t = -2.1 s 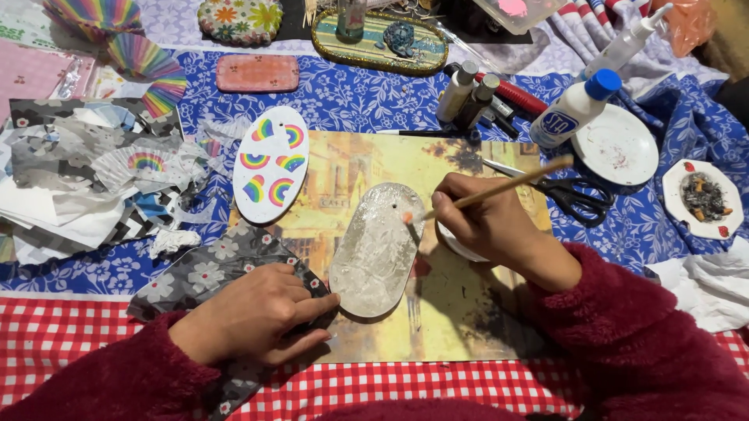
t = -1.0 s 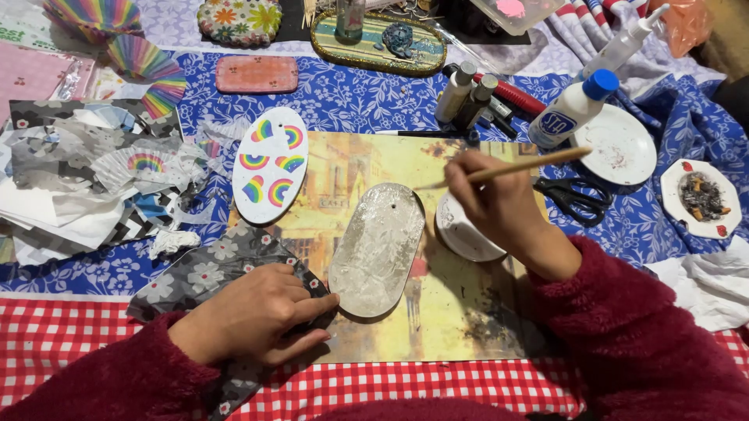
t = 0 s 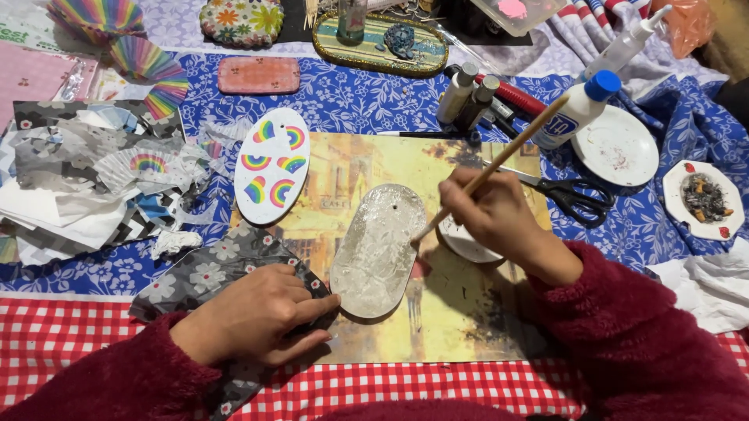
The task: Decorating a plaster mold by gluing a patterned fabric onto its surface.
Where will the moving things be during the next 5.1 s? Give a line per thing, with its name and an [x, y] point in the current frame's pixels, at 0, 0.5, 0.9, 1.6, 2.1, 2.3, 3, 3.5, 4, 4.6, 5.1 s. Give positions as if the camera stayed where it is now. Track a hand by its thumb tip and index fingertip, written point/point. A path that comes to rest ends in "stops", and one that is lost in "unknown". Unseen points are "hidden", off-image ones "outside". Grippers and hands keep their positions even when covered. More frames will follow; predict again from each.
wooden-handled paintbrush: [490, 170] [504, 172] [494, 175] [488, 192] [488, 191] [474, 220] [459, 209] [427, 218] [424, 205] [591, 183] [461, 203]
right hand: [442, 191]/[445, 206] [449, 179]/[452, 187] [444, 189]/[450, 202] [438, 202]/[450, 217] [435, 208]/[443, 220] [424, 222]/[436, 231] [407, 205]/[412, 214] [382, 207]/[389, 211] [379, 205]/[385, 207] [523, 185]/[521, 180] [418, 204]/[414, 193]

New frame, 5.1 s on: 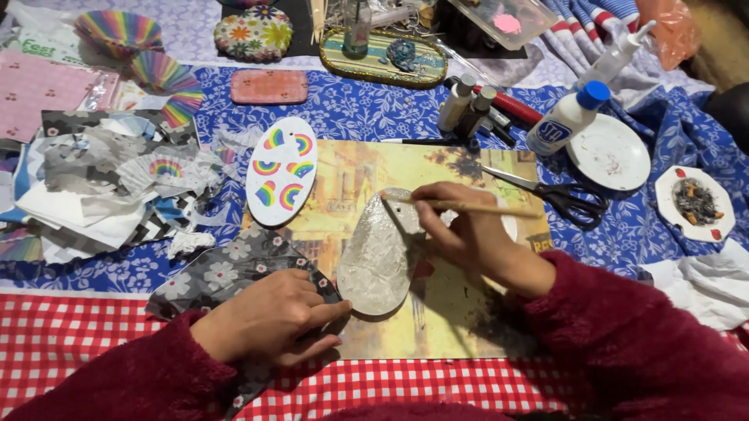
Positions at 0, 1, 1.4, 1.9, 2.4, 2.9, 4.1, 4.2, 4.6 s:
wooden-handled paintbrush: [461, 206] [457, 201] [488, 193] [486, 204] [588, 188] [598, 193] [460, 216] [428, 217] [430, 230]
right hand: [419, 207]/[416, 197] [414, 209]/[410, 202] [445, 199]/[446, 190] [446, 202]/[443, 197] [523, 189]/[516, 196] [564, 190]/[553, 194] [411, 240]/[409, 242] [389, 237]/[389, 238] [383, 237]/[385, 234]

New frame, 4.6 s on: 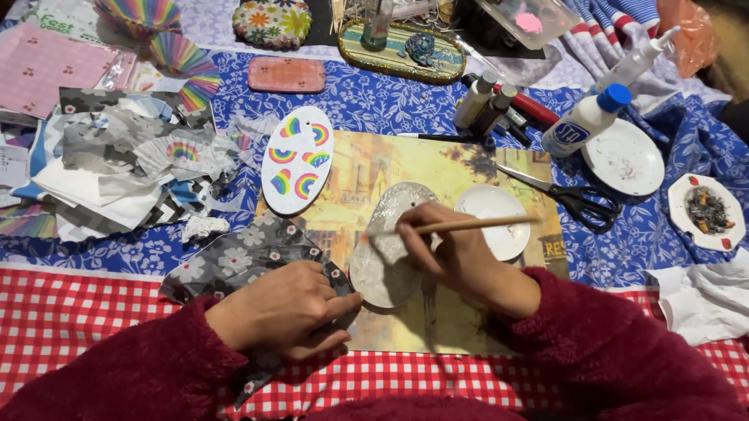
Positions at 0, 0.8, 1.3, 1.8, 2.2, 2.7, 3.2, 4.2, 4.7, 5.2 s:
wooden-handled paintbrush: [449, 227] [446, 248] [453, 234] [447, 242] [448, 252] [444, 248] [466, 225] [463, 227] [451, 237] [442, 241]
left hand: [341, 338]/[354, 300] [338, 332]/[318, 313] stops
right hand: [402, 232]/[403, 228] [391, 256]/[394, 255] [404, 246]/[402, 255] [397, 256]/[396, 262] [392, 264]/[394, 267] [399, 268]/[401, 268] [410, 236]/[410, 240] [404, 229]/[404, 230] [399, 246]/[398, 249] [402, 264]/[414, 273]

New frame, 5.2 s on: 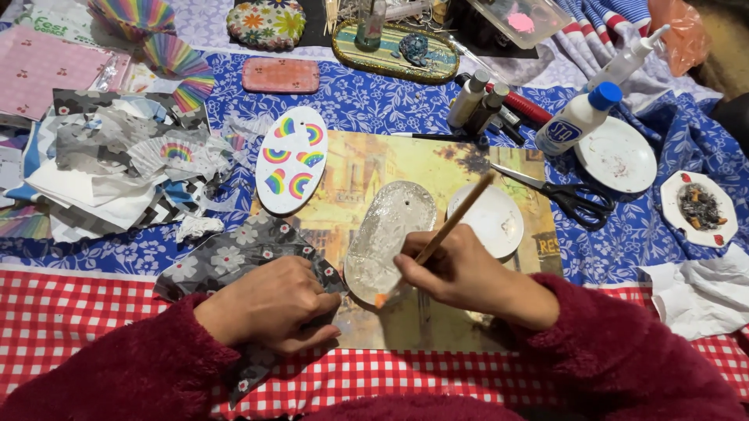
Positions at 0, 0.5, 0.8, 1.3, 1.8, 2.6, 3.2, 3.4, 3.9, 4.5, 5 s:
wooden-handled paintbrush: [437, 239] [451, 239] [437, 248] [464, 233] [577, 179] [605, 205] [583, 221] [603, 228] [566, 215] [497, 289] [497, 276]
right hand: [398, 262]/[410, 271] [397, 259]/[400, 262] [392, 271]/[398, 274] [409, 260]/[419, 265] [522, 191]/[526, 195] [571, 200]/[559, 202] [582, 207]/[573, 212] [582, 209]/[570, 204] [545, 214]/[545, 227] [439, 279]/[446, 276] [439, 278]/[446, 276]

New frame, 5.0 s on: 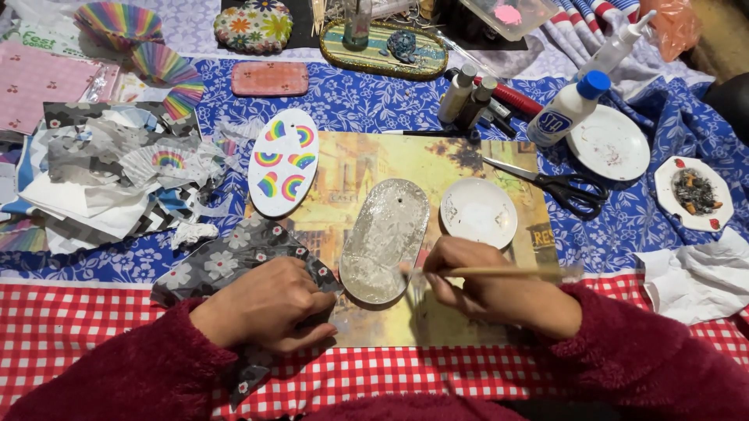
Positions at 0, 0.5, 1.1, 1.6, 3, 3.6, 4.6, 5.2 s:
wooden-handled paintbrush: [489, 272] [478, 241] [490, 206] [493, 190] [487, 144] [476, 118] [415, 251] [427, 265]
right hand: [431, 277]/[438, 274] [427, 275]/[427, 271] [436, 240]/[442, 235] [442, 225]/[447, 220] [437, 167]/[443, 165] [426, 156]/[435, 161] [365, 264]/[370, 259] [382, 282]/[378, 272]

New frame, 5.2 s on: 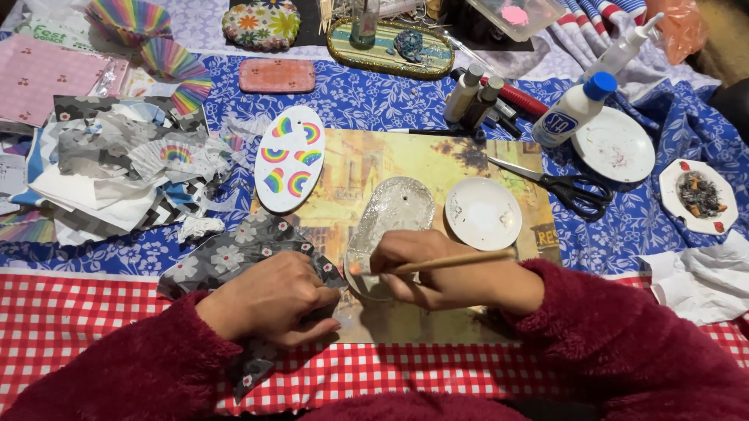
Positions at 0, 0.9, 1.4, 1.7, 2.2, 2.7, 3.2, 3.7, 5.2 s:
wooden-handled paintbrush: [433, 263] [512, 208] [617, 188] [585, 200] [573, 208] [561, 208] [466, 248] [447, 243] [450, 254]
right hand: [388, 280]/[384, 270] [448, 250]/[447, 245] [551, 191]/[543, 195] [566, 188]/[557, 192] [564, 189]/[564, 209] [504, 214]/[498, 219] [416, 260]/[417, 258] [396, 250]/[396, 253] [397, 260]/[396, 257]

